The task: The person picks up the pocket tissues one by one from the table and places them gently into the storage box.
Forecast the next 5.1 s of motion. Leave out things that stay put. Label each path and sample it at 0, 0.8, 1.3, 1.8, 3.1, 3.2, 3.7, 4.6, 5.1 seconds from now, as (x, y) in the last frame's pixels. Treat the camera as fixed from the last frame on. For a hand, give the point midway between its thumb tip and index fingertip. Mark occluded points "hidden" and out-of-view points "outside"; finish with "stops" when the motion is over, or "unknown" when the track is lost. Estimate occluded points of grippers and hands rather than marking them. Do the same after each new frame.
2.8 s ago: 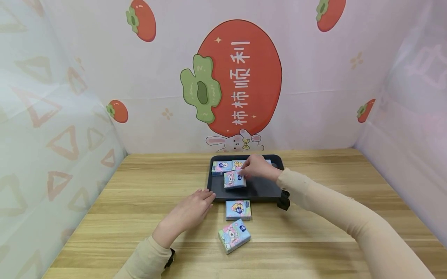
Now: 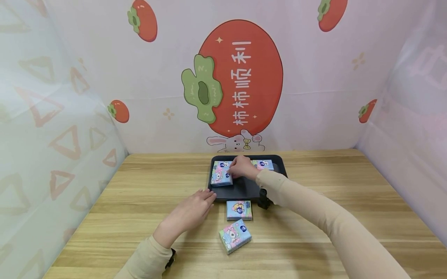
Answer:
right hand: (225, 172) (225, 174) (225, 174) (225, 175) (227, 174) (227, 174) (229, 173) (229, 179) (230, 193)

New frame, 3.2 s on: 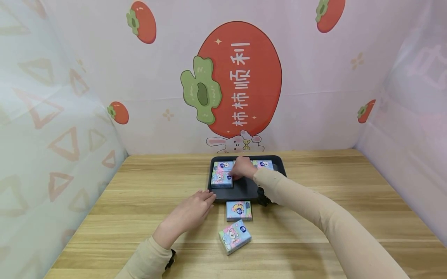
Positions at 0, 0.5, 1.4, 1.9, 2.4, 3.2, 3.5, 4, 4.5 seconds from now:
right hand: (227, 175) (228, 174) (229, 180) (229, 193) (232, 208) (234, 228) (235, 232) (234, 236) (236, 238)

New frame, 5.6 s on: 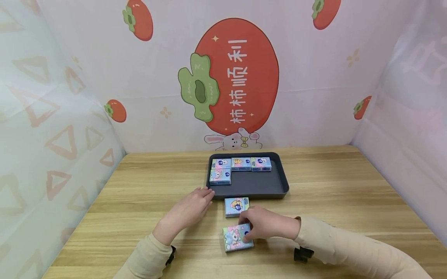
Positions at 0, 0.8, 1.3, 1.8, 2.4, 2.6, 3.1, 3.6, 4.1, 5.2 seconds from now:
blue pocket tissue pack with pink cartoon: (238, 237) (240, 236) (240, 232) (240, 228) (243, 215) (243, 207) (247, 195) (248, 187) (246, 180) (244, 174)
right hand: (238, 236) (241, 234) (242, 227) (241, 221) (244, 208) (246, 200) (249, 190) (250, 182) (249, 175) (246, 167)

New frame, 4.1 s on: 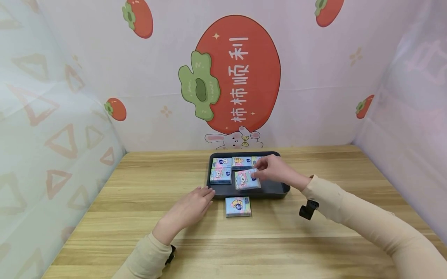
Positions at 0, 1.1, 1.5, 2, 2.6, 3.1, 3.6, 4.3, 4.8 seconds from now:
right hand: (250, 174) (246, 167) (245, 166) (245, 166) (245, 167) stops

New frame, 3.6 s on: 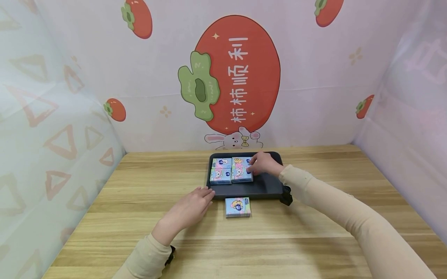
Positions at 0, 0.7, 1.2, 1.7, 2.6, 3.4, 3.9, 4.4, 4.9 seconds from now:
right hand: (245, 169) (244, 170) (244, 170) (245, 170) (246, 171) (247, 172) (245, 179) (240, 190) (236, 201)

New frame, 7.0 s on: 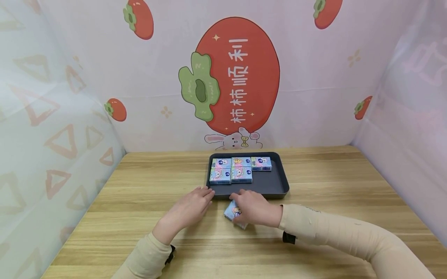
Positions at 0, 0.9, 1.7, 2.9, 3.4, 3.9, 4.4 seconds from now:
blue pocket tissue pack with yellow cartoon: (238, 214) (240, 218) (244, 218) (252, 200) (256, 191) (260, 181) (265, 175)
right hand: (228, 212) (227, 214) (232, 213) (249, 193) (256, 184) (263, 175) (268, 169)

